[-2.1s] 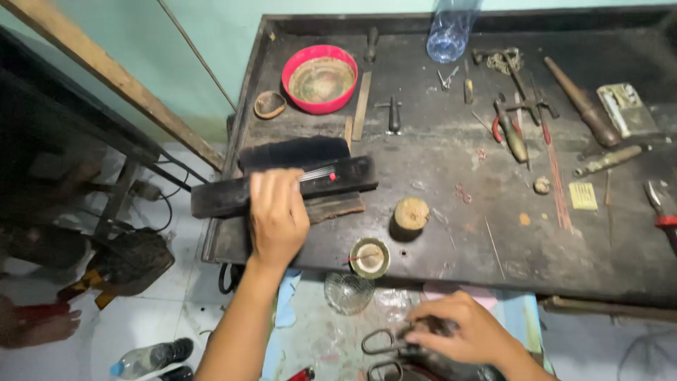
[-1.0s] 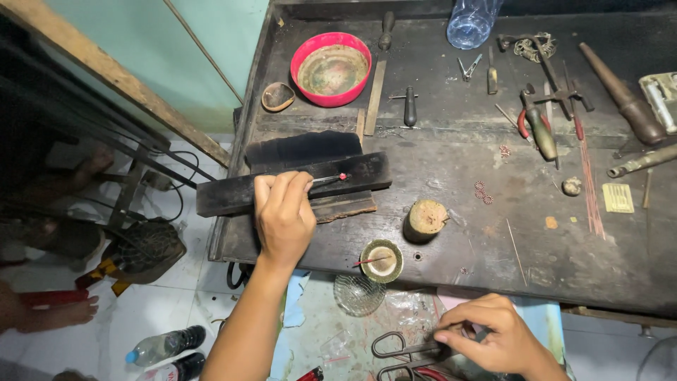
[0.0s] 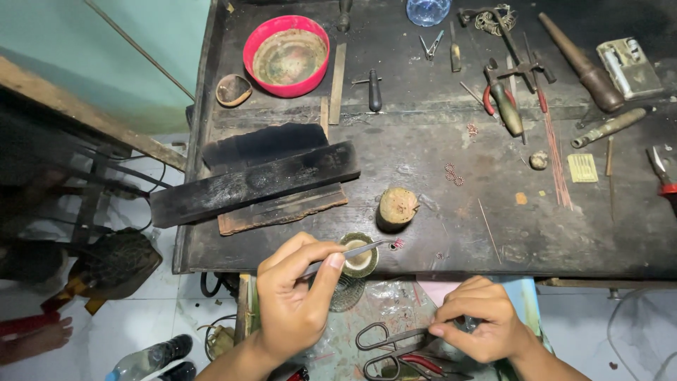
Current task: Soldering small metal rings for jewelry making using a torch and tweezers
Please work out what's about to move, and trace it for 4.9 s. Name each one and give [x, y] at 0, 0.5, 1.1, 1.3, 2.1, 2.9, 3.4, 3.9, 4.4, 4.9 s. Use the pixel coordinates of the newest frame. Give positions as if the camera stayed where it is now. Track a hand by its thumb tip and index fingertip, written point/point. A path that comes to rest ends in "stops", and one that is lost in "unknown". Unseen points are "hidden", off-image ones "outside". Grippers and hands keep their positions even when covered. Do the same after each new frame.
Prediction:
metal tweezers: [347, 254] [347, 252] [344, 257] [343, 266] [363, 268] [400, 286] [403, 288] [404, 287] [408, 273] [341, 146]
small metal ring piece: [398, 243] [395, 244] [375, 229] [372, 238] [393, 240] [429, 264] [428, 268] [429, 266] [431, 247] [319, 161]
left hand: [339, 255]/[347, 250] [333, 254]/[344, 254] [326, 275]/[322, 271] [329, 282]/[325, 279] [340, 273]/[343, 285] [372, 309]/[377, 306] [374, 310]/[378, 306] [379, 308]/[380, 300] [391, 318]/[390, 304] [408, 360]/[419, 347]
right hand: [429, 325]/[438, 324] [428, 324]/[438, 321] [429, 325]/[439, 325] [426, 325]/[439, 326] [408, 300]/[401, 293] [390, 296]/[373, 293] [391, 296]/[378, 290] [393, 293]/[384, 296] [408, 274]/[397, 275] [360, 151]/[348, 145]

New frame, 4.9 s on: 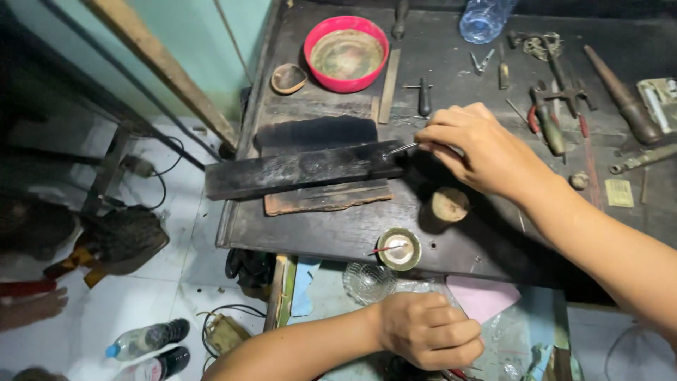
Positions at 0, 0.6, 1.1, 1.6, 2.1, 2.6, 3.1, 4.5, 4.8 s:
metal tweezers: [410, 145] [385, 151] [381, 150] [382, 151] [381, 150] [451, 129] [507, 241] [518, 260] [518, 260]
small metal ring piece: [385, 157] [366, 163] stops
soldering torch: hidden hidden hidden hidden hidden hidden hidden [312, 240] [299, 258]
left hand: [472, 351]/[479, 341] [472, 345]/[480, 334] [470, 340]/[476, 330] [469, 336]/[475, 328] [466, 332]/[474, 326] [453, 330]/[460, 318] [170, 194]/[167, 184] [339, 309]/[337, 292] [328, 314]/[320, 320]
right hand: [428, 152]/[417, 145] [398, 150]/[393, 149] [392, 149]/[390, 148] [390, 150]/[396, 153] [392, 150]/[393, 153] [468, 137]/[465, 132] [476, 297]/[487, 286] [340, 315]/[323, 281] [332, 353]/[333, 343]

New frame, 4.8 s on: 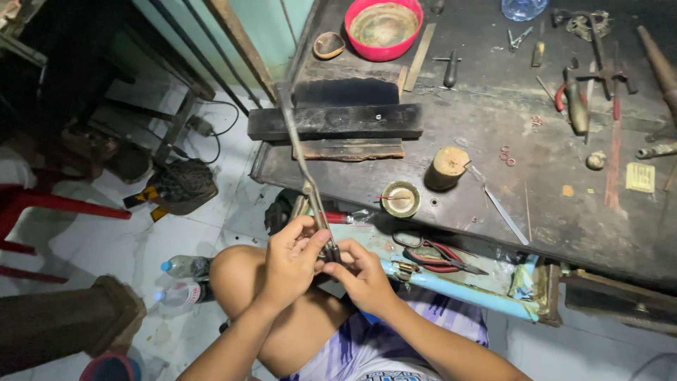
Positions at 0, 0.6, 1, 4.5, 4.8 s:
soldering torch: [309, 185] [403, 211] [331, 198] [332, 201] [337, 198]
red lighter: [337, 217] [344, 220] [344, 218] [349, 232] [349, 232]
left hand: [326, 232]/[319, 236] [338, 228]/[341, 224] [332, 241]/[333, 221] [329, 227]/[324, 209] [333, 226]/[327, 206]
right hand: [326, 266]/[328, 259] [371, 260]/[359, 251] [330, 236]/[311, 234] [323, 340]/[321, 336] [377, 277]/[366, 275]

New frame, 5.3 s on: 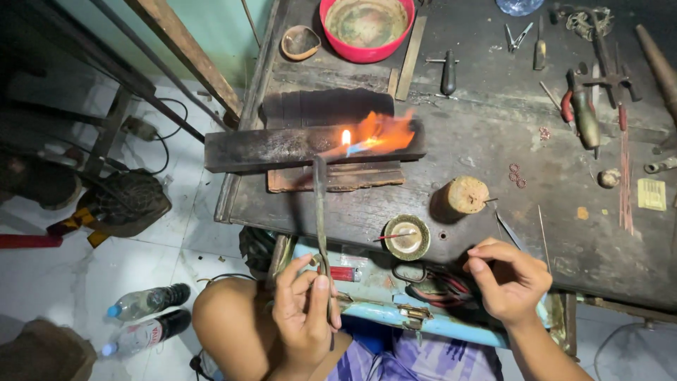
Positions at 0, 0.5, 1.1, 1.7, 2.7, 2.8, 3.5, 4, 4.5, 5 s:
soldering torch: [323, 243] [302, 240] [303, 241] [315, 241] [303, 234] [303, 234] [299, 233] [300, 234] [302, 233] [306, 232]
left hand: [320, 281]/[309, 258] [299, 269]/[289, 244] [301, 272]/[291, 246] [312, 275]/[302, 251] [300, 266]/[290, 239] [300, 266]/[290, 239] [297, 267]/[288, 242] [297, 267]/[289, 242] [299, 265]/[291, 239] [302, 263]/[294, 238]
right hand: [474, 257]/[474, 255] [470, 262]/[468, 262] [540, 272]/[539, 246] [542, 261]/[540, 243] [539, 258]/[537, 239] stops

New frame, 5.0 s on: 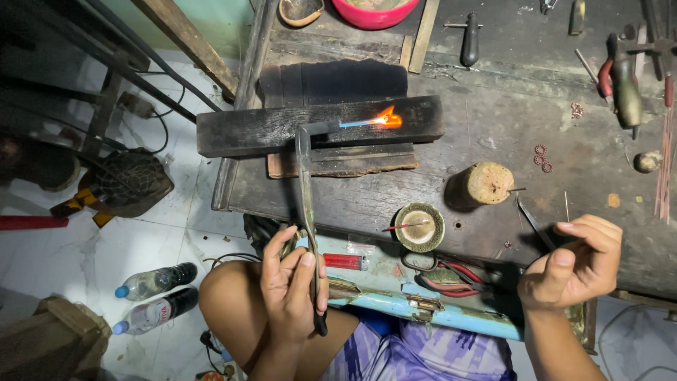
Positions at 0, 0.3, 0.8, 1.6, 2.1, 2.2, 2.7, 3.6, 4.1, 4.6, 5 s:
metal tweezers: [534, 225] [534, 225] [534, 225] [534, 225] [534, 225] [534, 225] [534, 225] [534, 225] [521, 216] [522, 238] [391, 260]
soldering torch: [310, 223] [311, 222] [312, 223] [316, 219] [323, 222] [324, 222] [291, 225] [203, 85] hidden hidden hidden
left hand: [306, 258]/[297, 230] [307, 256]/[299, 229] [308, 254]/[300, 227] [311, 251]/[303, 224] [319, 250]/[309, 223] [320, 250]/[310, 223] [291, 262]/[274, 230] [191, 116]/[199, 97] [237, 139]/[232, 126] [227, 237]/[234, 232] [399, 282]/[406, 262]
right hand: [568, 255]/[562, 231] [565, 254]/[562, 230] [567, 254]/[562, 230] [570, 256]/[565, 231] [604, 283]/[593, 250] [621, 294]/[609, 259] [639, 279]/[641, 262] [594, 257]/[608, 251] [558, 241]/[568, 231] [556, 268]/[558, 263] [433, 314]/[434, 293]

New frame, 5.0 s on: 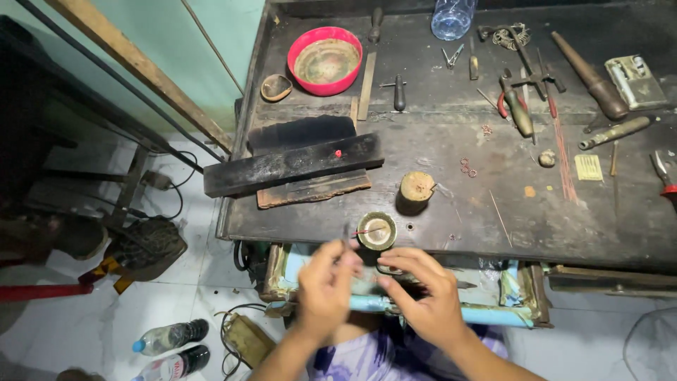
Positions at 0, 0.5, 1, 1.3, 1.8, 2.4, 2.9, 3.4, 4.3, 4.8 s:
metal tweezers: [360, 259] [318, 148] [321, 152] [321, 154] [325, 154] [397, 206] [403, 201] [410, 198] [411, 259] [399, 254]
small metal ring piece: [338, 153] [338, 153] [338, 153] [338, 153] [343, 152] [436, 216] [440, 211] [447, 201] [438, 239] [422, 234]
light blue workbench drawer: [404, 284] [408, 303] [409, 304] [404, 294] stops
left hand: [350, 258]/[355, 244] [300, 156]/[304, 154] [305, 155]/[309, 153] [304, 155]/[309, 154] [308, 156]/[314, 155] [383, 192]/[393, 197] [392, 186]/[402, 194] [399, 185]/[403, 191] [399, 255]/[398, 261] [387, 254]/[388, 254]
right hand: [379, 281]/[379, 265] [387, 355]/[387, 350] [394, 351]/[385, 343] [390, 327]/[387, 315] [394, 311]/[392, 305] [418, 298]/[426, 301] [427, 303]/[432, 306] [426, 302]/[433, 306] [426, 299]/[425, 297] [426, 298]/[426, 295]

